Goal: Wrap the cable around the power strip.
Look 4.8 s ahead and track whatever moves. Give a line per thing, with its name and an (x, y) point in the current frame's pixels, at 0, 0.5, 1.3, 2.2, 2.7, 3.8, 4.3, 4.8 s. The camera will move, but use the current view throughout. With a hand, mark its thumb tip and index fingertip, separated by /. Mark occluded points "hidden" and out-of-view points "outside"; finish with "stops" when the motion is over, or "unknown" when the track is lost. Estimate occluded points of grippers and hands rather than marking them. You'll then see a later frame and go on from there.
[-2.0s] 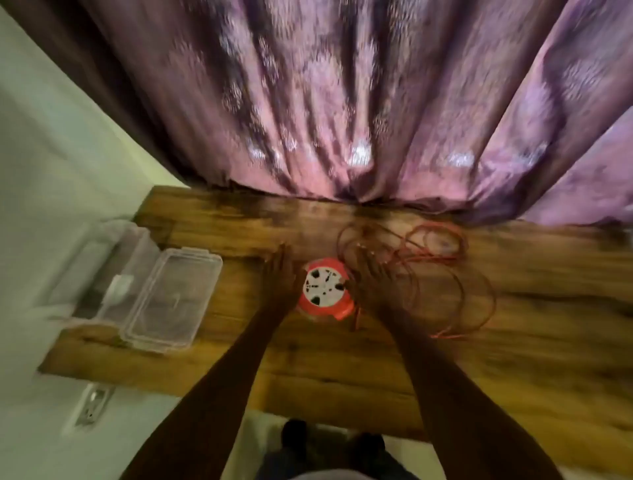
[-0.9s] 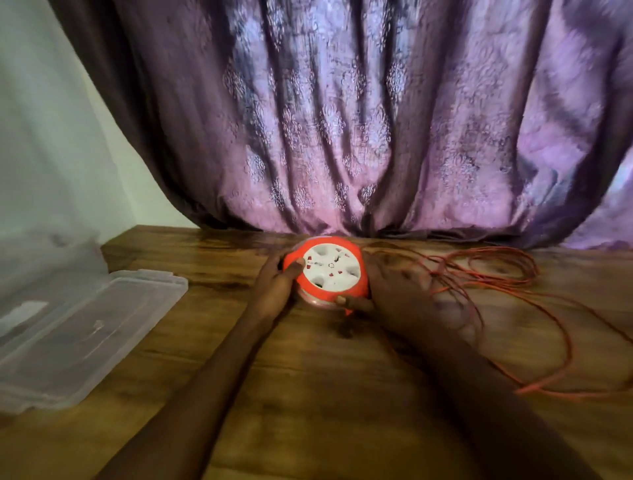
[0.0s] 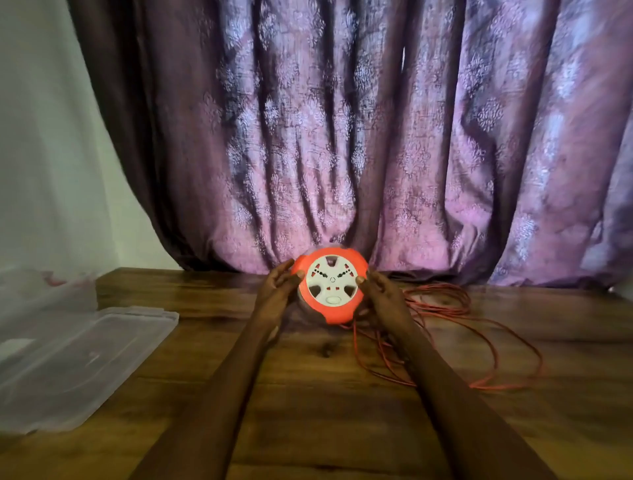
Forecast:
round orange and white power strip reel: (331, 283) (336, 271) (340, 272) (324, 281) (349, 279) (345, 283) (315, 288) (323, 286)
left hand: (305, 276)/(298, 264) (313, 285)/(307, 273) (317, 288)/(307, 276) (302, 271)/(304, 272) (331, 294)/(320, 279) (326, 297)/(315, 283) (296, 273)/(296, 277) (304, 278)/(301, 272)
right hand: (358, 281)/(358, 278) (359, 284)/(372, 258) (336, 290)/(343, 260) (337, 305)/(317, 277) (356, 270)/(349, 289) (346, 272)/(342, 290) (332, 304)/(313, 287) (326, 308)/(320, 275)

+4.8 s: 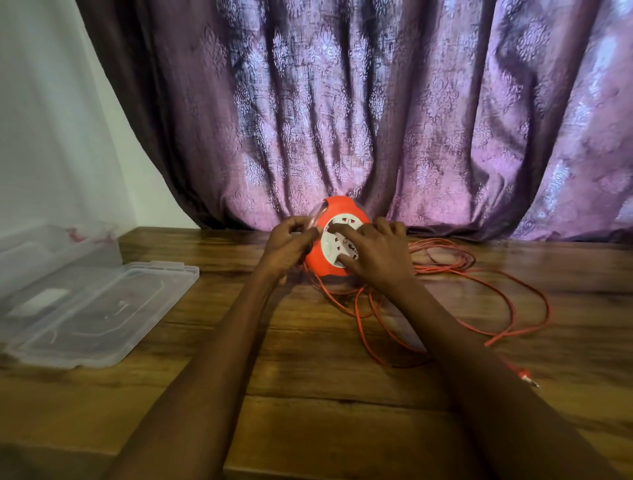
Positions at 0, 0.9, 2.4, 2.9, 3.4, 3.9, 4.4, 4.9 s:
round orange and white power strip reel: (338, 238) (316, 217) (291, 208) (317, 219) (343, 226) (339, 223) (330, 234) (351, 227)
orange power cable with plug: (447, 285) (432, 289) (438, 291) (447, 289) stops
left hand: (319, 230)/(315, 224) (296, 221)/(294, 228) (273, 219)/(272, 220) (288, 223)/(288, 222) (322, 227)/(314, 218) (314, 225)/(308, 219) (311, 219)/(314, 223) (333, 235)/(321, 222)
right hand: (342, 260)/(336, 227) (313, 271)/(323, 256) (338, 270)/(338, 267) (350, 242)/(345, 230) (347, 247)/(343, 214) (357, 225)/(359, 228) (345, 254)/(321, 242) (344, 222)/(358, 225)

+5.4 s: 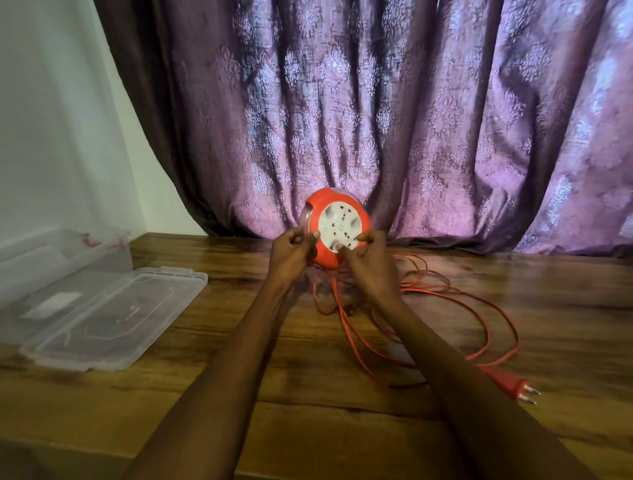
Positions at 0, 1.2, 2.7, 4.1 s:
round orange and white power strip reel: (336, 227) (317, 209) (347, 225) (298, 210)
orange power cable with plug: (427, 307) (398, 311) (396, 327) (399, 306)
left hand: (318, 234)/(314, 238) (292, 221)/(293, 225) (327, 224)/(328, 224) (277, 218)/(275, 217)
right hand: (337, 244)/(354, 241) (381, 242)/(378, 234) (346, 245)/(347, 212) (396, 264)/(399, 261)

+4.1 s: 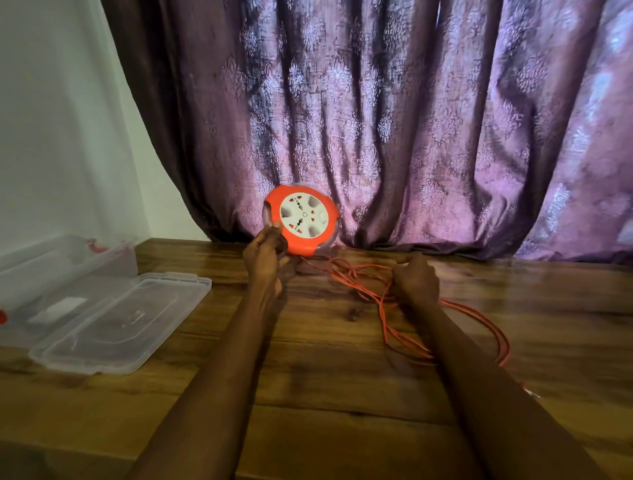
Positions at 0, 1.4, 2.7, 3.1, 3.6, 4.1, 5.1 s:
round orange and white power strip reel: (302, 218) (345, 235) (339, 236) (315, 221) (312, 222) (310, 217) (303, 213)
orange power cable with plug: (401, 312) (395, 326) (395, 326) (415, 317) (420, 311) (402, 317) (398, 312)
left hand: (280, 226)/(278, 225) (326, 236)/(320, 232) (320, 234)/(314, 238) (293, 228)/(290, 230) (292, 230)/(287, 230) (285, 226)/(286, 227) (279, 226)/(283, 226)
right hand: (397, 271)/(400, 267) (353, 226)/(352, 245) (351, 259)/(334, 229) (316, 268)/(324, 257) (303, 301)/(302, 292) (324, 271)/(335, 275) (369, 273)/(366, 264)

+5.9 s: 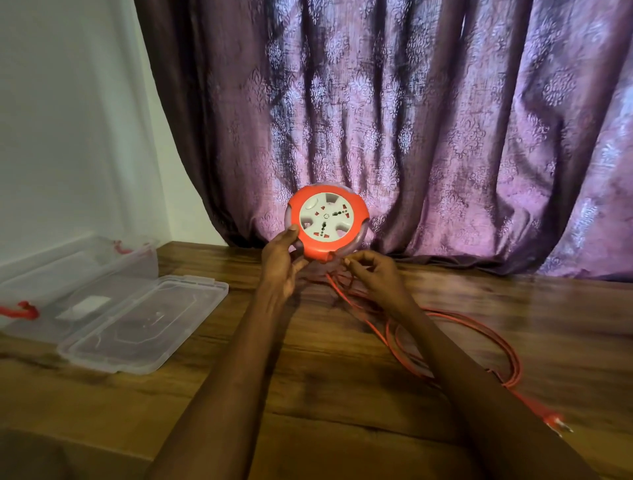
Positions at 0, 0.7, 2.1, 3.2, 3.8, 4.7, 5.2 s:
round orange and white power strip reel: (326, 220) (314, 220) (367, 245) (369, 250) (351, 262) (351, 254) (356, 255)
orange power cable with plug: (415, 332) (439, 323) (418, 352) stops
left hand: (299, 230)/(304, 234) (290, 231)/(292, 231) (342, 243)/(336, 241) (346, 257)/(339, 245) (333, 249)/(335, 250) (328, 252)/(326, 252) (334, 253)/(334, 250)
right hand: (346, 263)/(343, 262) (350, 280)/(356, 276) (384, 240)/(383, 257) (378, 240)/(375, 259) (363, 279)/(342, 270) (370, 263)/(372, 259) (368, 276)/(354, 250)

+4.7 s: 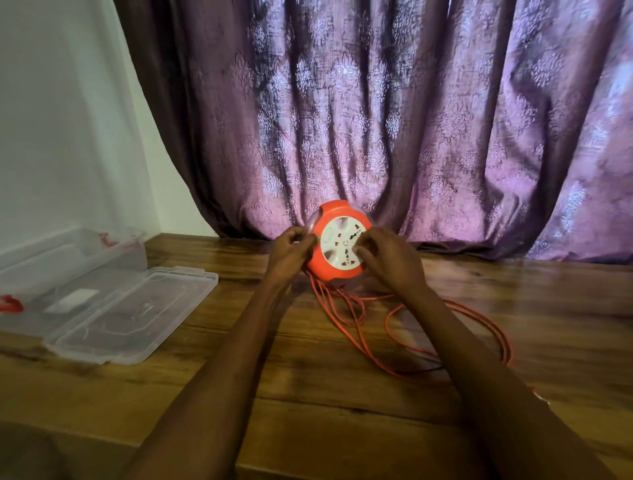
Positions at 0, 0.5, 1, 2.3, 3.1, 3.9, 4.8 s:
round orange and white power strip reel: (339, 240) (344, 241) (362, 242) (340, 250) (344, 237) (293, 212) (285, 202)
orange power cable with plug: (396, 332) (396, 332) (396, 332) (396, 332) (396, 332) (379, 316) (380, 314)
left hand: (315, 238)/(314, 239) (322, 239)/(321, 237) (345, 254)/(332, 243) (325, 240)/(320, 240) (328, 238)/(317, 236) (283, 227)/(283, 229) (275, 221)/(277, 224)
right hand: (358, 249)/(360, 245) (356, 262)/(342, 237) (360, 233)/(362, 249) (355, 271)/(338, 249) (341, 249)/(348, 218) (339, 259)/(333, 244) (357, 247)/(352, 261)

